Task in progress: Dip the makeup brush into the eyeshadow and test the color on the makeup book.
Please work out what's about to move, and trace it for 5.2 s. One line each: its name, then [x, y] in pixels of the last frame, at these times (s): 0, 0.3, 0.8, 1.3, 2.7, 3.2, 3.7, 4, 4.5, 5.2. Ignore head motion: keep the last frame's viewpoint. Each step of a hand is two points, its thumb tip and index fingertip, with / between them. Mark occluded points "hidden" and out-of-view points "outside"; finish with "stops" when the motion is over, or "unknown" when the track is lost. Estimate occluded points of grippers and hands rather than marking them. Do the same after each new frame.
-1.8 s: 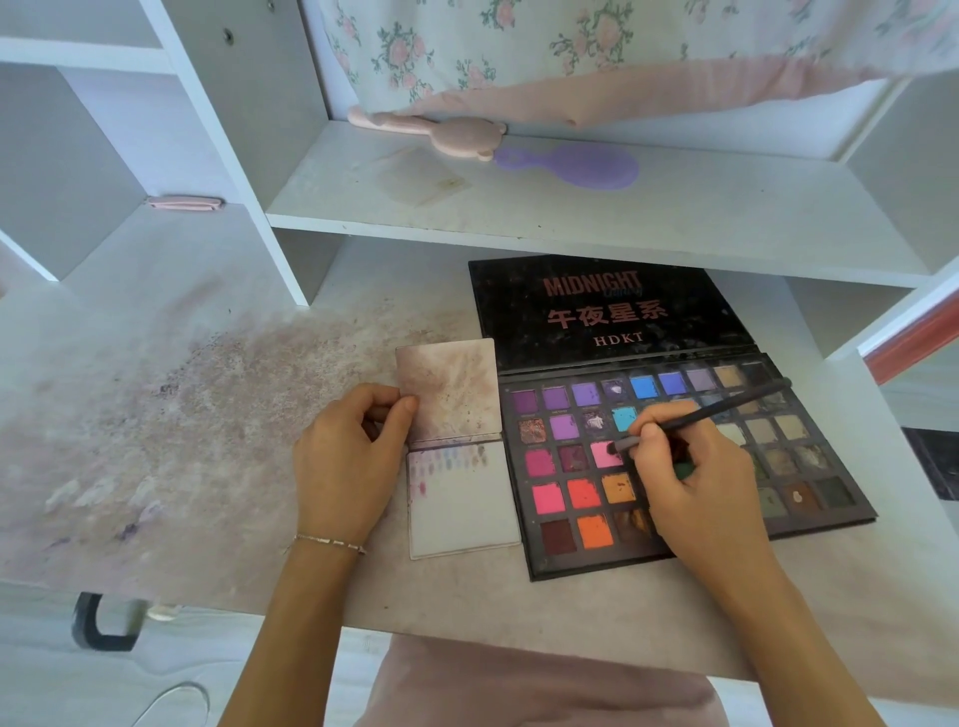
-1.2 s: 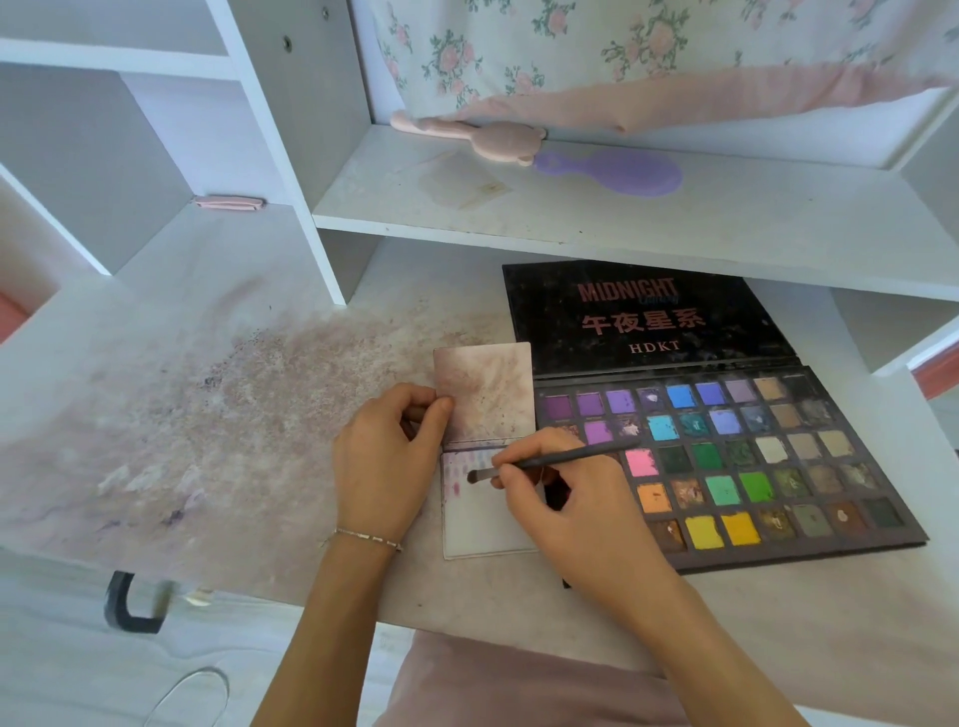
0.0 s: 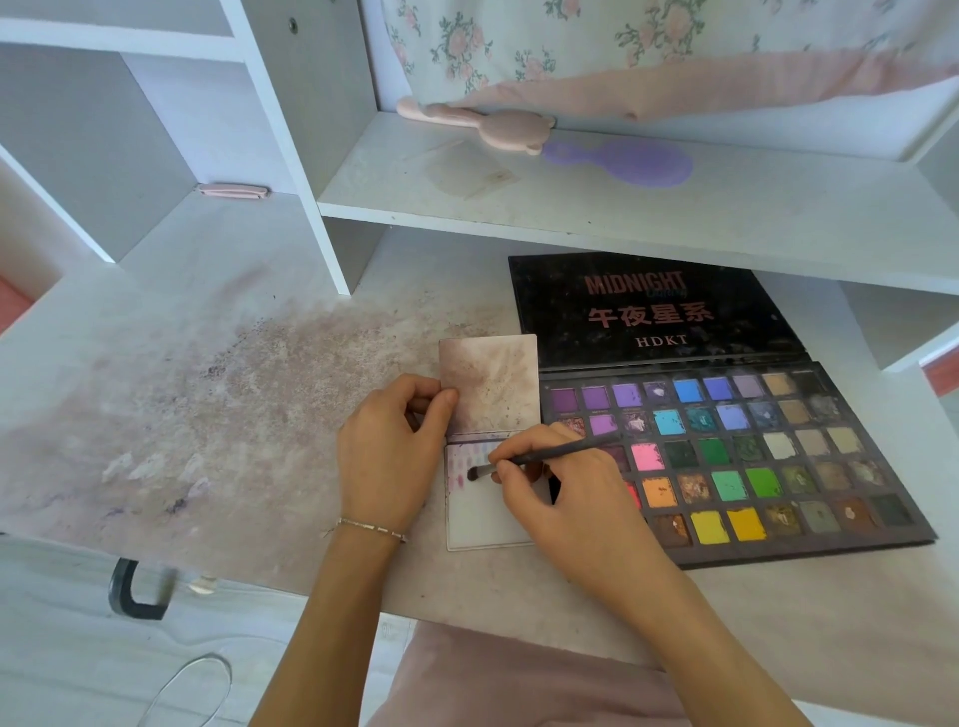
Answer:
black makeup brush: [545, 454] [546, 453] [546, 458] [543, 456] [807, 450] [799, 450] [794, 448] [794, 450] [704, 450] [561, 458]
right hand: [494, 464]/[485, 462] [494, 463]/[485, 461] [491, 469]/[485, 469] [491, 464]/[485, 466] [720, 439]/[714, 445] [710, 448]/[707, 453] [710, 447]/[710, 454] [713, 452]/[713, 456] [625, 454]/[619, 451] [507, 468]/[499, 465]

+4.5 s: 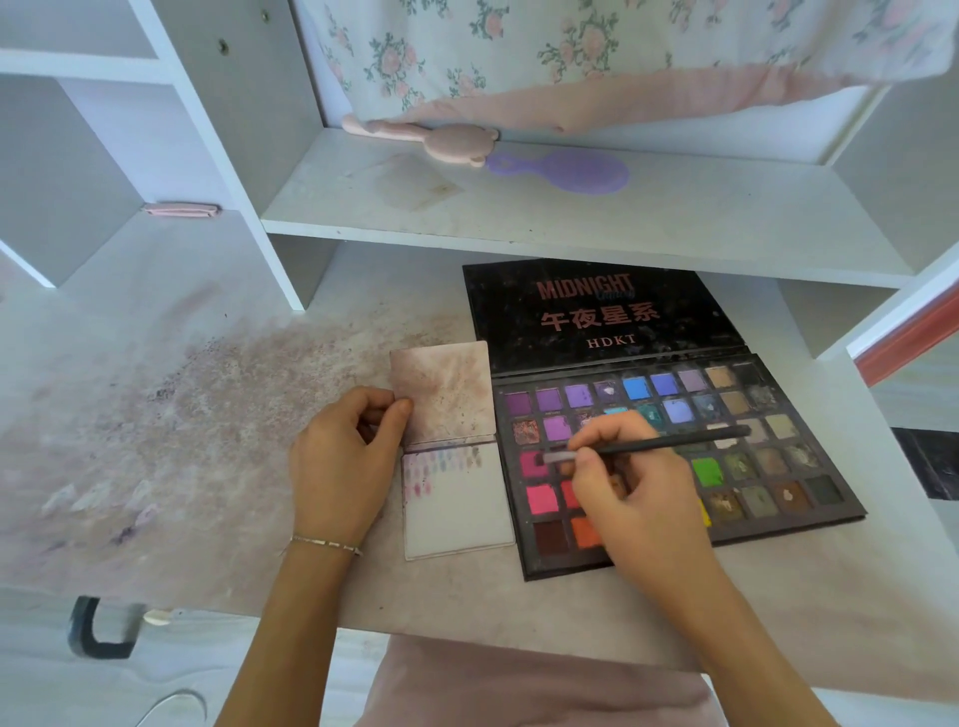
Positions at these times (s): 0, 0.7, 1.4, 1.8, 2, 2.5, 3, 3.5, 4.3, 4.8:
black makeup brush: [643, 444] [512, 460] [510, 467] [509, 463] [509, 462] [507, 460] [508, 462] [591, 451] [753, 409] [742, 410]
right hand: [571, 452]/[564, 450] [461, 474]/[452, 471] [460, 482]/[453, 483] [458, 479]/[451, 477] [458, 478]/[452, 474] [458, 472]/[452, 471] [460, 475]/[452, 477] [526, 451]/[508, 449] [694, 414]/[681, 419] [682, 424]/[672, 426]

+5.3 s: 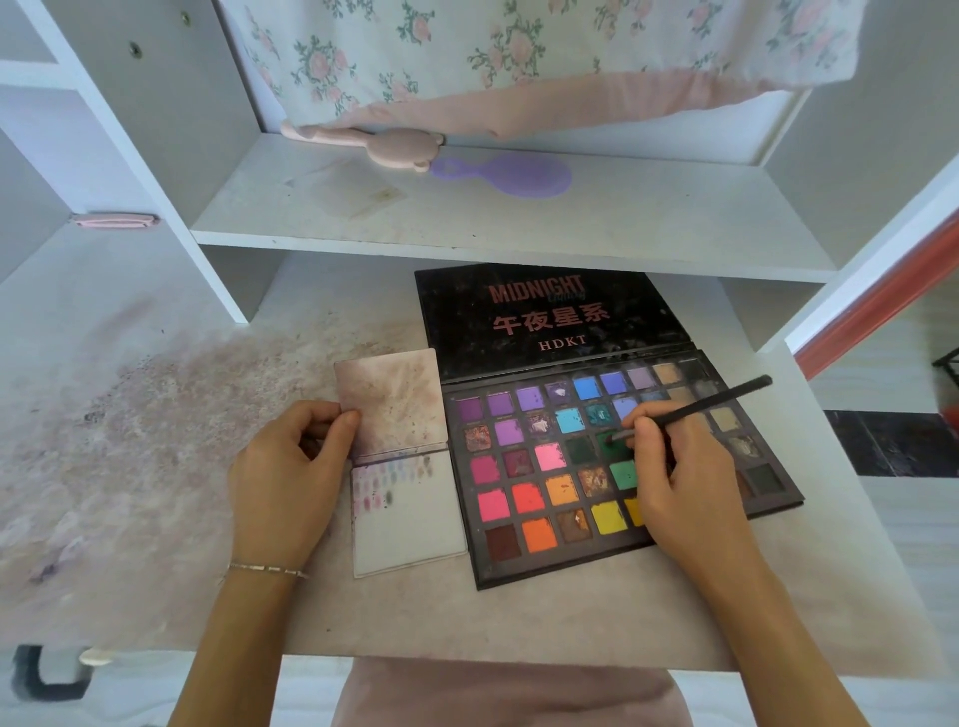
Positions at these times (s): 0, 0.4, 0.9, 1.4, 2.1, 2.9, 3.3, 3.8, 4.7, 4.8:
black makeup brush: [689, 411] [682, 413] [482, 453] [472, 465] [470, 468] [467, 464] [467, 468] [467, 467] [718, 417] [736, 406]
right hand: [631, 421]/[623, 421] [619, 423]/[607, 432] [428, 467]/[416, 471] [421, 480]/[405, 481] [419, 485]/[407, 482] [419, 478]/[408, 478] [419, 483]/[407, 483] [420, 480]/[405, 484] [643, 411]/[630, 416] [667, 405]/[655, 418]

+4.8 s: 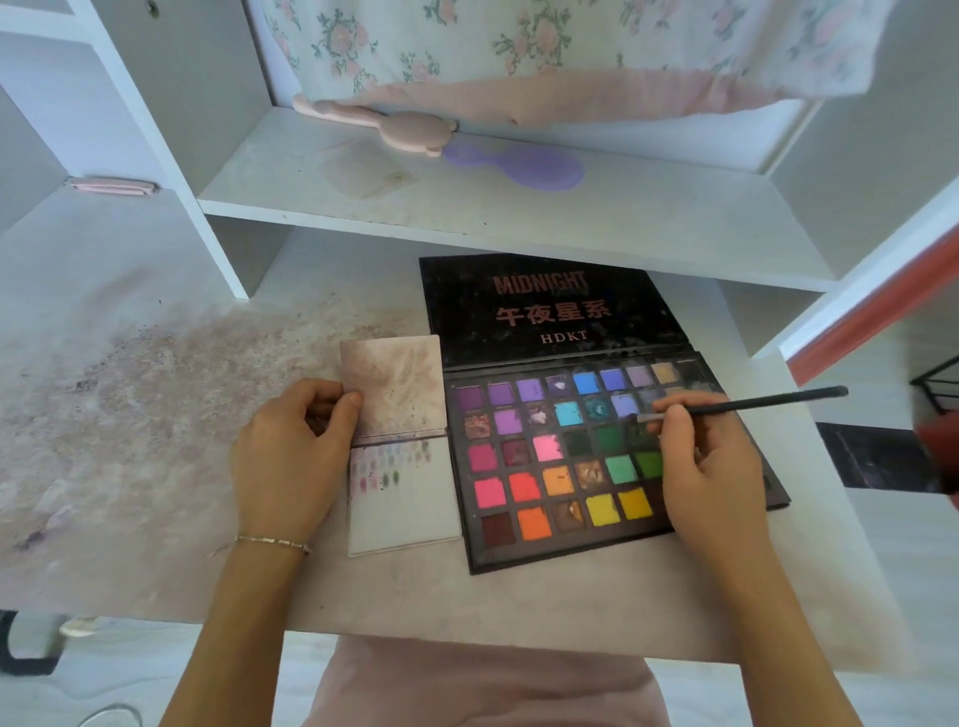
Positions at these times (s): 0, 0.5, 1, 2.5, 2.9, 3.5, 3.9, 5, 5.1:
black makeup brush: [734, 406] [718, 417] [716, 417] [480, 456] [479, 459] [478, 455] [477, 454] [522, 448] [541, 446]
right hand: [667, 403]/[655, 414] [657, 420]/[647, 422] [657, 421]/[647, 427] [430, 461]/[427, 466] [424, 467]/[424, 467] [426, 463]/[426, 465] [426, 462]/[426, 461] [455, 452]/[453, 453] [476, 448]/[470, 441]

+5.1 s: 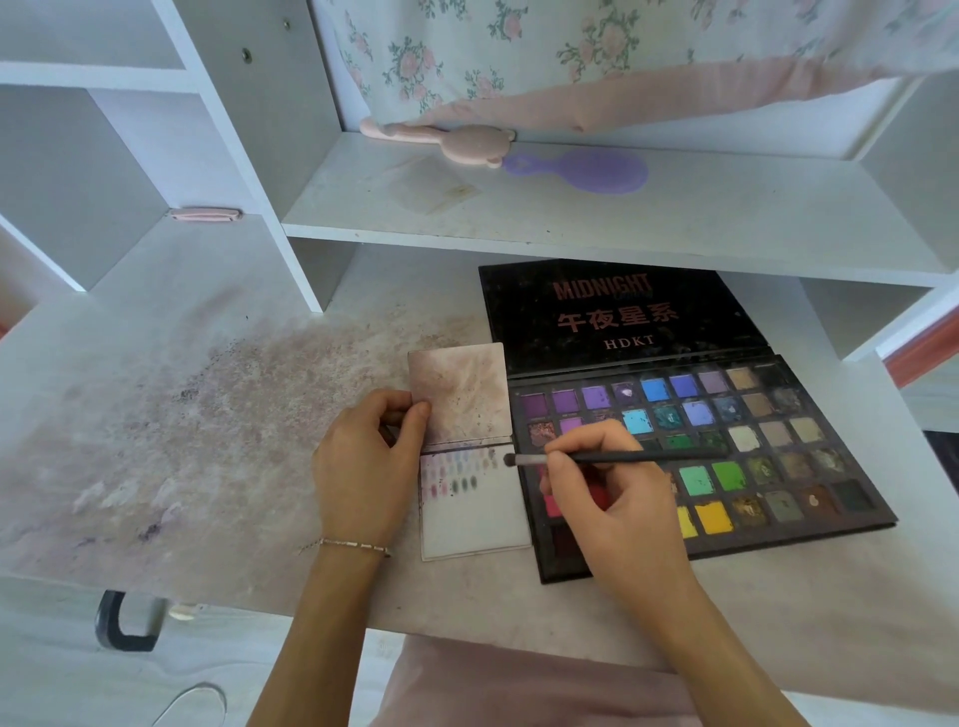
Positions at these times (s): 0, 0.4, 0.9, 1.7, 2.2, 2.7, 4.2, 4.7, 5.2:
black makeup brush: [614, 456] [777, 470] [841, 464] [845, 466] [810, 475] [572, 465] [558, 474] [577, 482] [673, 471]
right hand: [546, 457]/[541, 450] [692, 440]/[691, 443] [777, 441]/[768, 431] [779, 444]/[774, 444] [727, 449]/[727, 451] [514, 469]/[516, 468] [507, 476]/[509, 481] [521, 482]/[522, 493] [608, 455]/[599, 464]

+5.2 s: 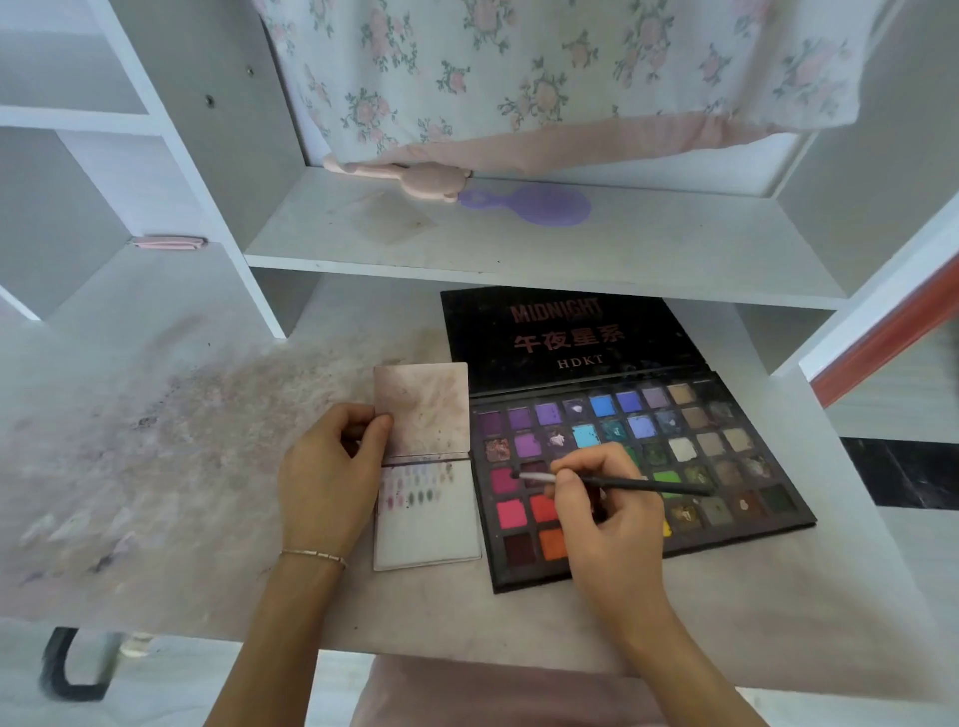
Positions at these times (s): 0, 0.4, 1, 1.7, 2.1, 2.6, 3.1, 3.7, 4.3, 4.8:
black makeup brush: [611, 481] [582, 455] [794, 460] [785, 461] [787, 462] [696, 463] [503, 471] stops
left hand: [383, 413]/[384, 417] [377, 392]/[381, 392] [377, 396]/[379, 399] stops
right hand: [554, 469]/[545, 477] [530, 442]/[525, 450] [742, 440]/[730, 434] [735, 445]/[724, 443] [737, 445]/[724, 440] [633, 442]/[624, 450] [453, 469]/[450, 471] stops

